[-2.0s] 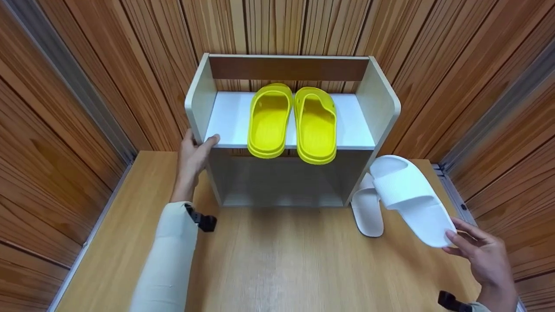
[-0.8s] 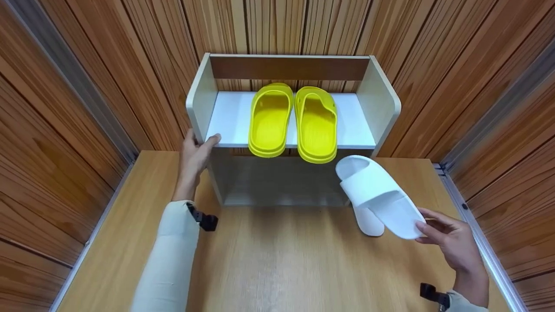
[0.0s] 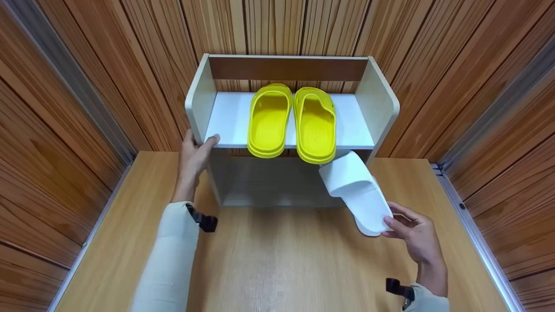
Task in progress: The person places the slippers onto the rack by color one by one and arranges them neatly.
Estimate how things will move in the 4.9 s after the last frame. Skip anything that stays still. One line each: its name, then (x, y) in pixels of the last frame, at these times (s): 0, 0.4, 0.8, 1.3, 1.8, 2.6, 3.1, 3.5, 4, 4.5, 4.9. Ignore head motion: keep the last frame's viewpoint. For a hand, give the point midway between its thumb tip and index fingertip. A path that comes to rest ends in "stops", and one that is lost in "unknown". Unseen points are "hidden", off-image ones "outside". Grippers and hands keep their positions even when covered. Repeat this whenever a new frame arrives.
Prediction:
white slipper: (356, 191) (343, 186) (331, 183) (324, 178) (315, 178) (305, 180) stops
right hand: (389, 212) (373, 208) (358, 204) (346, 200) (335, 198) (324, 199) (318, 201) (318, 199) (315, 204) (317, 203) (321, 201)

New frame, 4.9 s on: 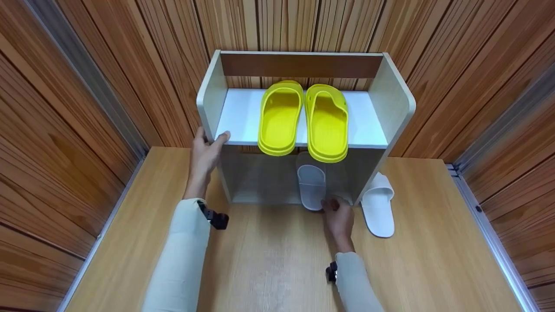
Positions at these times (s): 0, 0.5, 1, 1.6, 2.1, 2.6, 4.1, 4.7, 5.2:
white slipper: (378, 205) (378, 205) (378, 205) (380, 203) (385, 206) (381, 208) (409, 199) (419, 202) (412, 203)
right hand: (331, 200) (349, 205) (377, 210) (384, 217) (396, 222) (395, 222) (430, 220) (449, 226) (445, 228)

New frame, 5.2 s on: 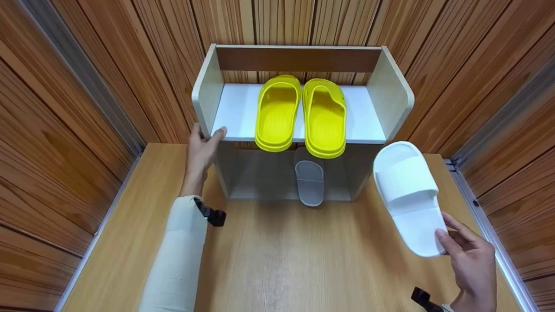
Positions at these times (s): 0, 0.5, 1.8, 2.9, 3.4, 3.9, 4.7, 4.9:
white slipper: (409, 198) (385, 195) (333, 187) (304, 179) (297, 176) (290, 175) (284, 174) (284, 173)
right hand: (443, 222) (417, 218) (356, 208) (325, 196) (318, 193) (309, 191) (300, 189) (299, 188)

